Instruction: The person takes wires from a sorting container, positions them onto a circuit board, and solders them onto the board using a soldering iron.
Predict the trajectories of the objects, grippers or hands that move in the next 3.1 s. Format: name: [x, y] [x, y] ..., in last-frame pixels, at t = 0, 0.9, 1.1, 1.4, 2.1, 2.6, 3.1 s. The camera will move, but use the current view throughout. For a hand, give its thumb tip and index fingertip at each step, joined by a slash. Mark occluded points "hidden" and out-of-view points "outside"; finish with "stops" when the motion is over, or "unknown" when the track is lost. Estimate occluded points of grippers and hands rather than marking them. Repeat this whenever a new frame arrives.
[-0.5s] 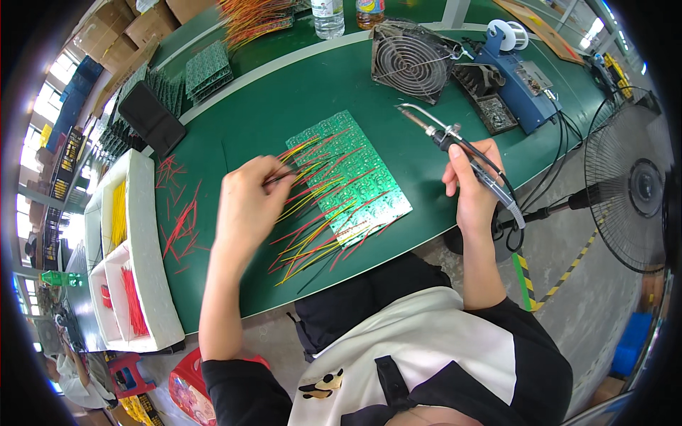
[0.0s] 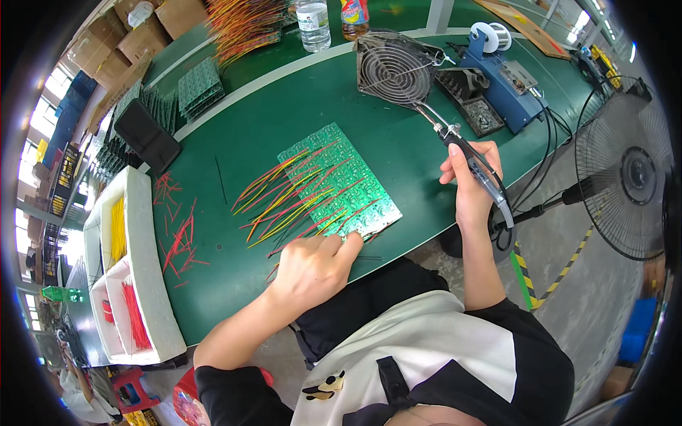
soldering iron with solder feeder: [467, 155] [447, 169] [437, 180] [430, 184] [421, 194] [431, 182] [467, 166]
thin black wire: [285, 187] [305, 187] [306, 188] [306, 191] [308, 191] [309, 192] hidden
left hand: [339, 248]/[342, 248] [310, 189]/[307, 189] [311, 191]/[306, 192] [311, 195]/[307, 194] unknown
right hand: [453, 145]/[464, 150] [438, 165]/[447, 167] [429, 177]/[440, 179] [421, 181]/[433, 183] [403, 194]/[420, 193] [426, 180]/[436, 183] [455, 160]/[466, 162]

